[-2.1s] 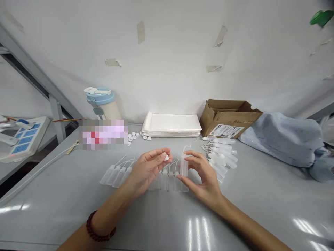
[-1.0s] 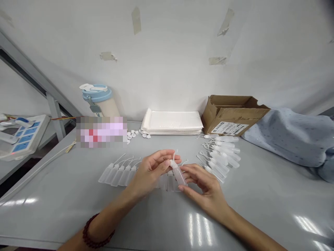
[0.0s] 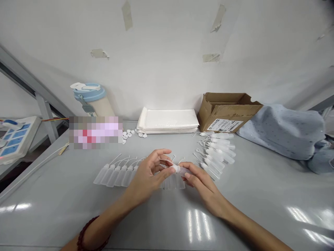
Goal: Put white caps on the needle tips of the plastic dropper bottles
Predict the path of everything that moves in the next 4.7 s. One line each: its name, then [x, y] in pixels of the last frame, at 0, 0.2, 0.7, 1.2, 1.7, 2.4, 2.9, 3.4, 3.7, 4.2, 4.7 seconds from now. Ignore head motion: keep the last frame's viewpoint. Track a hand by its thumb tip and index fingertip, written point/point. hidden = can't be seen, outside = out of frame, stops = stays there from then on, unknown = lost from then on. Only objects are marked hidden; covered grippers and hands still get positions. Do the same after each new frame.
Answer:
translucent dropper bottle: [183, 172] [182, 173] [186, 182] [184, 179] [184, 179] [188, 179] [188, 180] [184, 180] [184, 179] [184, 178] [186, 180]
small white cap: [176, 168] [176, 172] [178, 176] [179, 175] [180, 176] [179, 177] [180, 181] [178, 179] [181, 178] [181, 177] [182, 180]
left hand: [175, 167]/[172, 154] [177, 171]/[174, 154] [176, 177]/[179, 157] [179, 177]/[183, 176] [179, 179]/[183, 177] [181, 180]/[177, 187] [182, 184]/[182, 187] [182, 182]/[175, 192] [180, 179]/[181, 186] [181, 181]/[181, 182] [181, 183]/[179, 189]
right hand: [185, 171]/[175, 171] [182, 172]/[177, 177] [181, 169]/[185, 182] [181, 171]/[182, 181] [182, 171]/[182, 182] [183, 177]/[182, 185] [183, 181]/[187, 190] [180, 175]/[185, 190] [181, 174]/[184, 190] [182, 171]/[192, 187] [181, 171]/[196, 186]

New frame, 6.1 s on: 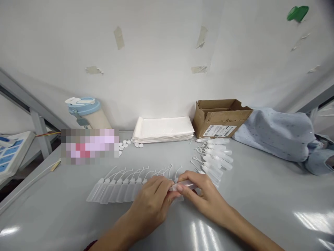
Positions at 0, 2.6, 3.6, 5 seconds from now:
translucent dropper bottle: hidden [178, 191] [180, 190] [190, 186]
small white cap: hidden [149, 154] [153, 159] [175, 179]
left hand: [176, 192]/[175, 195] [149, 156]/[151, 152] [152, 160]/[157, 158] [178, 184]/[181, 178]
right hand: [178, 185]/[179, 192] [169, 233]/[171, 234] [183, 197]/[175, 179] [187, 174]/[185, 179]

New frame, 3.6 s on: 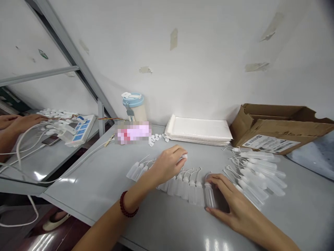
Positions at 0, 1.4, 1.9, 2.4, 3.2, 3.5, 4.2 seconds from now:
translucent dropper bottle: [210, 195] [226, 195] [228, 205] [226, 205] [224, 207] [227, 211] [225, 203]
small white cap: [185, 156] [207, 183] [214, 184] [214, 191] [214, 199] [216, 202] [219, 196]
left hand: [184, 158]/[189, 156] [211, 189]/[213, 184] [219, 188]/[221, 186] [224, 195]/[223, 192] [217, 206]/[228, 205] [221, 210]/[227, 201] [223, 203]/[227, 196]
right hand: [212, 204]/[206, 183] [223, 182]/[219, 186] [219, 190]/[219, 202] [213, 190]/[214, 203] [212, 195]/[214, 206] [211, 192]/[214, 210] [216, 186]/[211, 203]

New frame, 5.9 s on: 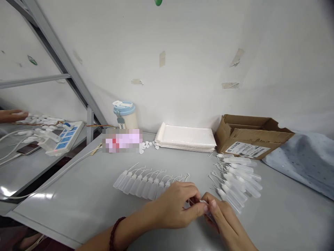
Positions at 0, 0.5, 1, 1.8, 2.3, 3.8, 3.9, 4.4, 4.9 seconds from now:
translucent dropper bottle: [209, 211] [205, 213] [204, 195] [204, 199] [206, 197] [247, 168] [245, 169] [248, 167] hidden
small white cap: [204, 204] [201, 207] [196, 191] [198, 194] [198, 195] hidden hidden hidden hidden
left hand: [206, 208]/[199, 213] [204, 213]/[197, 215] [198, 192]/[194, 198] [198, 194]/[193, 200] [197, 193]/[188, 208] [143, 152]/[144, 150] [144, 153]/[145, 151] [143, 157]/[147, 157] [145, 155]/[148, 147]
right hand: [206, 198]/[211, 221] [202, 196]/[205, 219] [203, 193]/[198, 198] [204, 189]/[208, 210] [204, 197]/[196, 194] [244, 170]/[245, 166] [241, 170]/[244, 166] [245, 170]/[245, 163] [226, 178]/[224, 170]

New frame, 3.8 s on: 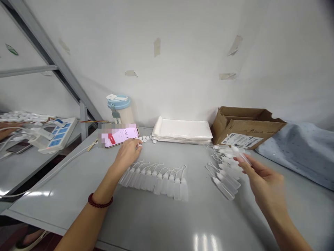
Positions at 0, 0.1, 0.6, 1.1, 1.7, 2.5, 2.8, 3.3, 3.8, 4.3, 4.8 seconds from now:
translucent dropper bottle: [184, 190] [184, 190] [184, 190] [184, 190] [184, 191] [193, 183] [196, 182] [198, 181] [198, 179] [198, 182] [198, 187]
small white cap: [139, 145] [140, 146] [140, 150] [142, 146] [164, 155] [181, 171] [181, 168] [185, 169] [187, 171] [191, 176] [193, 183]
left hand: [140, 146]/[142, 144] [141, 147]/[143, 145] [140, 151]/[144, 151] [143, 149]/[145, 141] [165, 159]/[166, 151] [185, 173]/[189, 168] [185, 169]/[185, 167] [187, 168]/[188, 167] [189, 170]/[189, 169] [193, 175]/[191, 173] [194, 184]/[195, 182]
right hand: [238, 158]/[239, 155] [235, 159]/[238, 155] [239, 158]/[239, 152] [222, 166]/[220, 159] [181, 205]/[177, 181] [191, 191]/[191, 171] [196, 191]/[192, 170] [204, 188]/[194, 171] [198, 177]/[189, 173] [197, 179]/[190, 182] [195, 179]/[200, 195]

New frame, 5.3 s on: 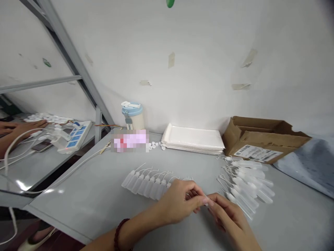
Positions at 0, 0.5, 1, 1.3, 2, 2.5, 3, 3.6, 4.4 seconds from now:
translucent dropper bottle: [211, 205] [212, 207] [212, 208] [218, 211] [212, 207] [210, 199] [210, 201] [208, 200] [209, 207]
small white cap: [206, 202] [206, 202] [205, 200] [208, 203] [205, 203] [204, 194] [203, 197] [201, 196] [202, 203]
left hand: [208, 201]/[208, 204] [207, 199]/[208, 201] [205, 203]/[209, 201] [205, 202]/[205, 214] [205, 204]/[202, 209] [203, 197]/[205, 198] [204, 199]/[202, 203] [203, 197]/[200, 206] [201, 203]/[198, 205]
right hand: [207, 200]/[202, 212] [207, 197]/[205, 210] [207, 197]/[205, 210] [209, 209]/[204, 210] [208, 201]/[210, 219] [210, 196]/[204, 203] [208, 199]/[199, 205] [206, 197]/[201, 210] [211, 196]/[215, 218]

